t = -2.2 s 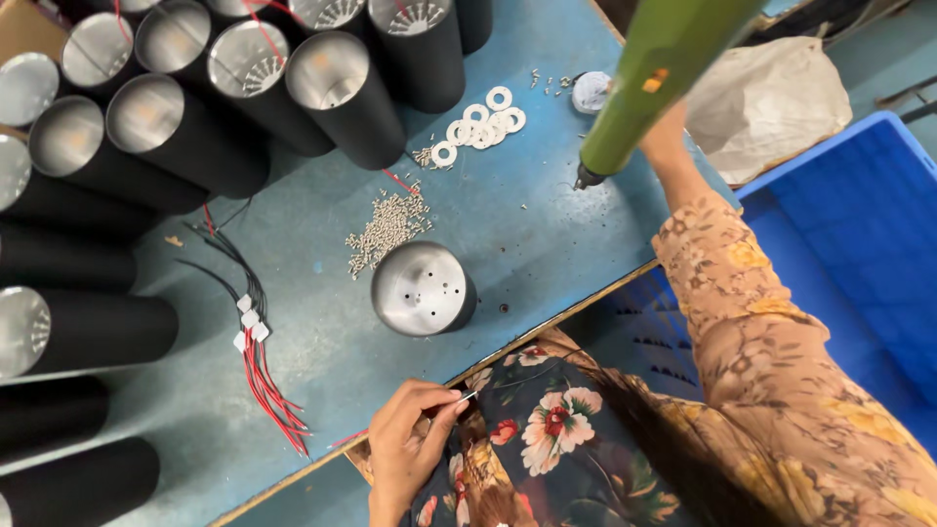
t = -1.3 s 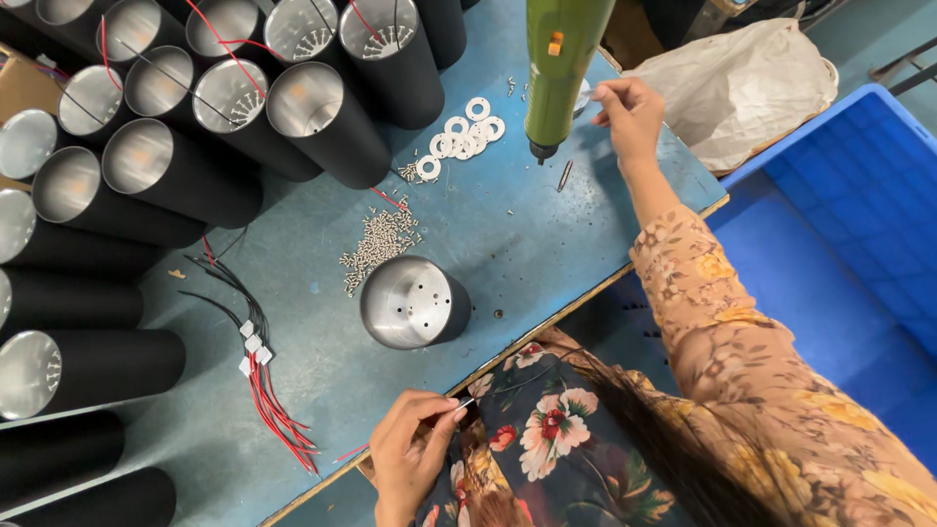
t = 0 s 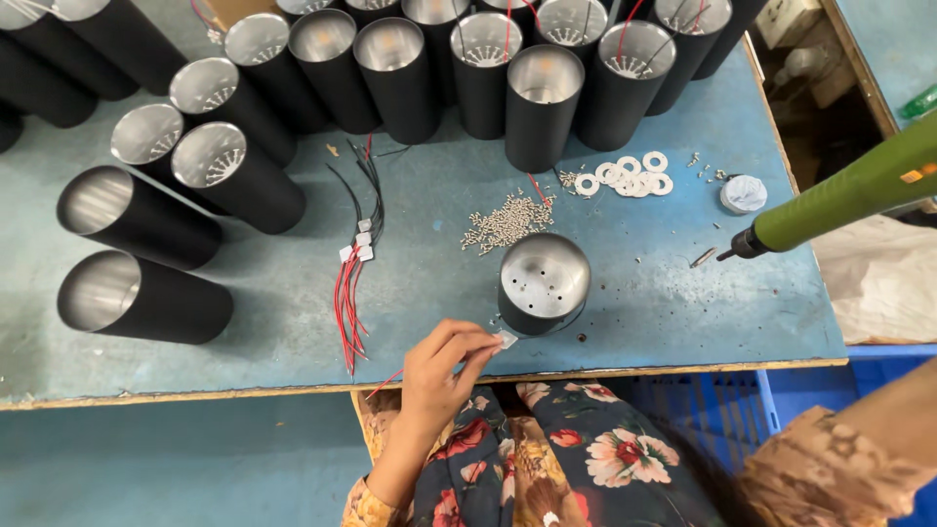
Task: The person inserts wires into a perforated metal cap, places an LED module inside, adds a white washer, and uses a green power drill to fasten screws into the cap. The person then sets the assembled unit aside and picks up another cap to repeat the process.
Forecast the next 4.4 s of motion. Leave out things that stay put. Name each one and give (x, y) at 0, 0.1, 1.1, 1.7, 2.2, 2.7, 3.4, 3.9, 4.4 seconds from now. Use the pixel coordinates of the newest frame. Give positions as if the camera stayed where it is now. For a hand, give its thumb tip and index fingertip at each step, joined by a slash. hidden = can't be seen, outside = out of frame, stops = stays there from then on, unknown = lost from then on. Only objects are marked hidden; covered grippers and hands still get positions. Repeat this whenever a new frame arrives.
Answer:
LED module with red and black wires: (505, 340) (506, 341) (548, 346) (537, 327) (530, 333) (533, 336) (519, 341) (521, 335) (520, 331)
small yellow paste applicator stick: hidden hidden (571, 321) (585, 329) (564, 342) (558, 340) (544, 339) (554, 323) (553, 330)
left hand: (492, 348)/(490, 339) (494, 349)/(493, 340) (536, 352)/(530, 342) (526, 333)/(515, 331) (522, 341)/(508, 345) (515, 352)/(515, 344) (501, 361)/(507, 349) (497, 357)/(504, 343) (497, 351)/(504, 341)

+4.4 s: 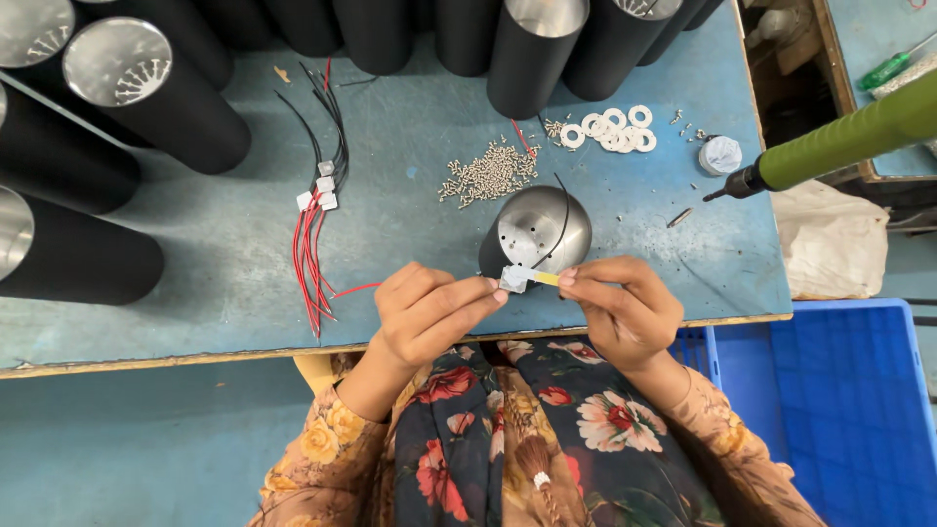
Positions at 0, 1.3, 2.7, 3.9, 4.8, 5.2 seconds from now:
LED module with red and black wires: (514, 278) (396, 293) (407, 326) (403, 329) (432, 333) (427, 332)
small yellow paste applicator stick: (543, 277) hidden (697, 169) (709, 173) stops
left hand: (489, 299)/(498, 288) (390, 293)/(374, 297) (394, 325)/(385, 325) (389, 329)/(384, 325) (416, 332)/(409, 328) (414, 331)/(406, 328)
right hand: (572, 278)/(573, 280) (669, 297)/(664, 294) (697, 161)/(691, 164) (731, 170)/(724, 168) (737, 169)/(737, 169) (732, 168)/(727, 171)

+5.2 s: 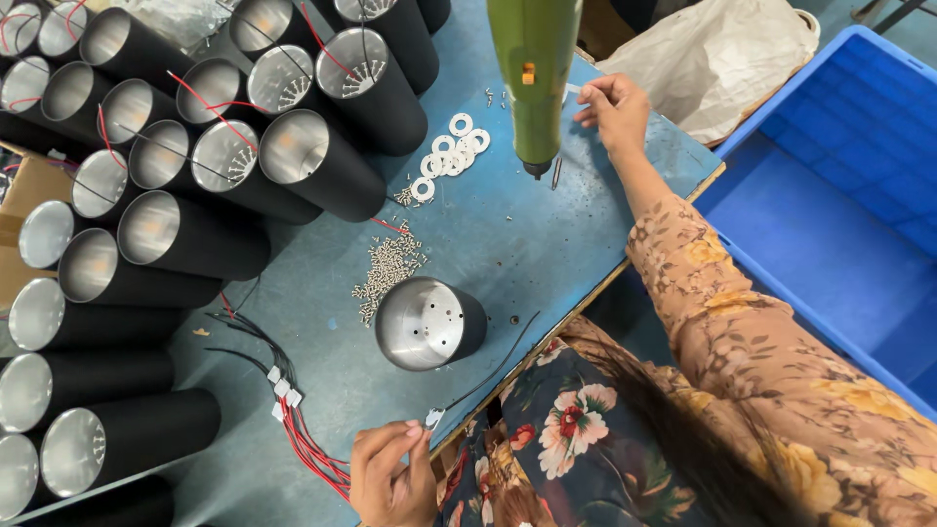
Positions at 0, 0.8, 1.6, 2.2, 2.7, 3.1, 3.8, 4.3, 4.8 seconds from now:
LED module with red and black wires: (433, 417) (444, 408) (453, 364) (456, 363) (460, 362) (462, 360) (460, 359) (466, 358) (469, 353)
small yellow paste applicator stick: (574, 89) (606, 67) (480, 340) (485, 336) stops
left hand: (426, 423)/(410, 431) (434, 411)/(417, 422) (449, 372)/(437, 380) (450, 374)/(440, 380) (454, 374)/(443, 379) (456, 373)/(443, 380) (454, 376)/(443, 376) (459, 372)/(444, 377) (464, 364)/(447, 375)
right hand: (581, 72)/(581, 77) (624, 57)/(621, 55) (494, 325)/(493, 314) (500, 316)/(497, 313) (496, 309)/(495, 306) (502, 305)/(501, 302) (506, 303)/(508, 304) (498, 318)/(500, 316) (500, 312)/(502, 307)

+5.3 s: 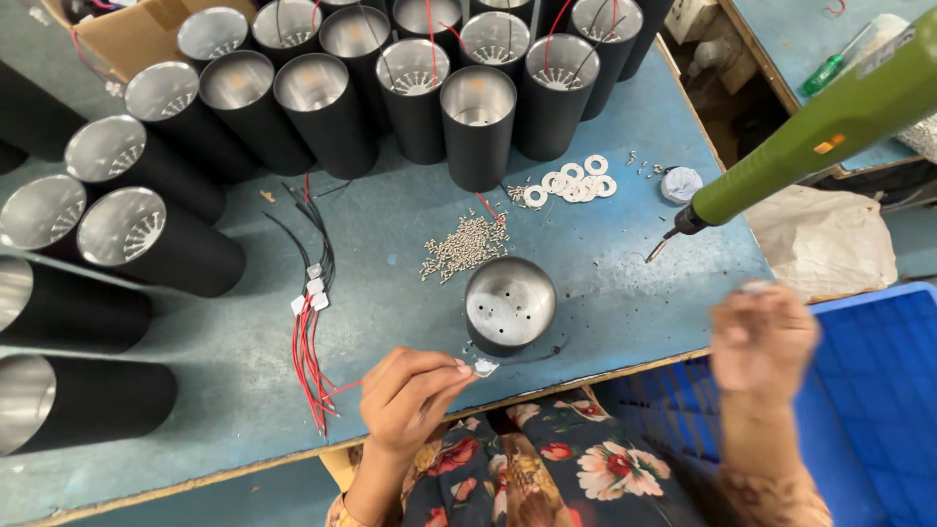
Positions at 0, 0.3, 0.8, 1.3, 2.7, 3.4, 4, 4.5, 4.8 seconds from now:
LED module with red and black wires: (485, 367) (497, 364) (469, 391) (465, 377) (484, 387) (534, 430) (514, 435) (508, 387) (511, 387)
small yellow paste applicator stick: (756, 288) (801, 253) hidden hidden hidden hidden hidden hidden hidden
left hand: (476, 372)/(459, 369) (487, 369)/(469, 361) (459, 396)/(443, 380) (458, 384)/(437, 376) (461, 394)/(448, 382) (499, 424)/(502, 421) (493, 414)/(496, 412) (487, 400)/(485, 391) (490, 403)/(488, 394)
right hand: (771, 297)/(762, 301) (821, 263)/(819, 259) (698, 203)/(701, 199) (690, 190)/(702, 194) (524, 398)/(519, 389) (552, 426)/(547, 427) (524, 434)/(518, 443) (536, 379)/(532, 395) (537, 376)/(536, 395)

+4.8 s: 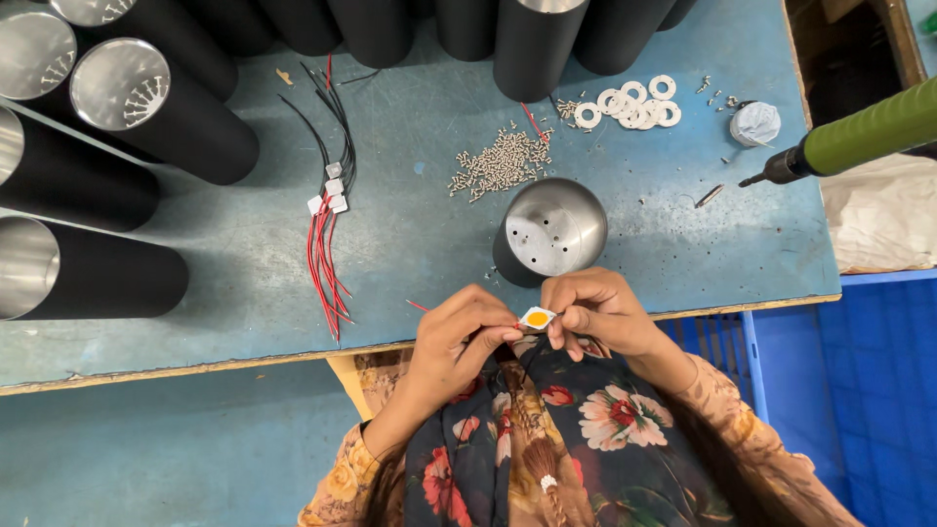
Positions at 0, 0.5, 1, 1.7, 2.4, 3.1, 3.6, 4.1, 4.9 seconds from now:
LED module with red and black wires: (537, 319) (527, 318) (478, 312) (476, 187) (593, 203) (578, 236) (593, 249) (577, 260) (553, 208)
left hand: (514, 332)/(513, 323) (506, 332)/(503, 325) (463, 318)/(464, 311) (425, 236)/(428, 222) (522, 217)/(519, 213) (533, 247)/(535, 239) (538, 255)/(538, 255) (537, 263)/(538, 259) (540, 259)/(539, 247)
right hand: (567, 311)/(560, 330) (555, 317)/(545, 337) (527, 351)/(511, 346) (563, 229)/(558, 217) (594, 215)/(610, 201) (575, 214)/(577, 204) (570, 220)/(578, 207) (568, 220)/(576, 205) (557, 227)/(558, 207)

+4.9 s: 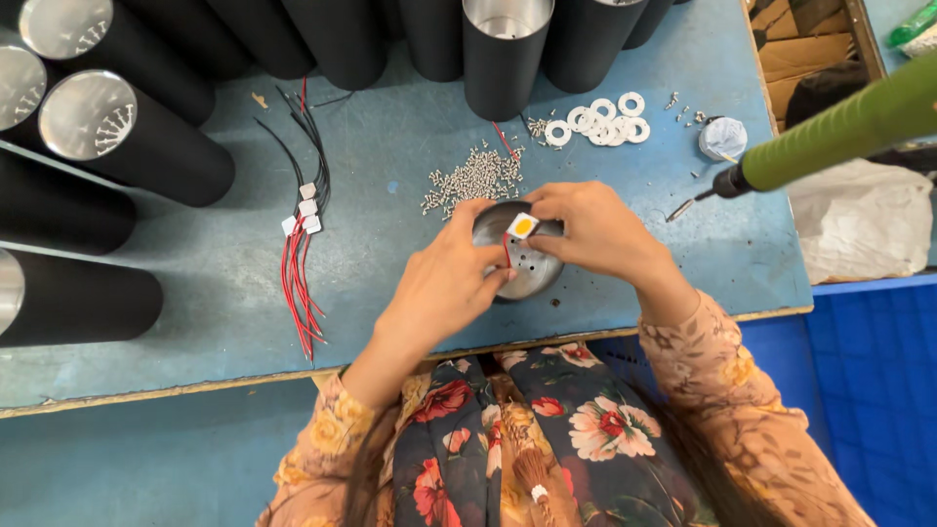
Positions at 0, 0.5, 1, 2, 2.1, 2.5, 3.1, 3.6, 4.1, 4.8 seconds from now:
LED module with red and black wires: (523, 225) (538, 248) (532, 256) (515, 265) (515, 265) (512, 265) (512, 261) (513, 273) (518, 275) (524, 275)
black cylinder with perforated metal cap: (517, 250) (516, 289) stops
left hand: (510, 276)/(510, 264) (488, 289)/(495, 278) (488, 301)/(476, 283) (506, 289)/(492, 269) (506, 291)/(494, 265) (491, 298)/(487, 250) (507, 280)/(506, 246) (515, 296)/(507, 263) (517, 295)/(510, 263) (502, 293)/(498, 280)
right hand: (528, 244)/(528, 224) (538, 285)/(543, 260) (550, 269)/(552, 252) (538, 273)/(545, 257) (536, 274)/(544, 260) (537, 267)/(538, 258) (535, 264)/(537, 250) (540, 268)/(537, 259) (540, 273)/(534, 259) (554, 270)/(540, 265)

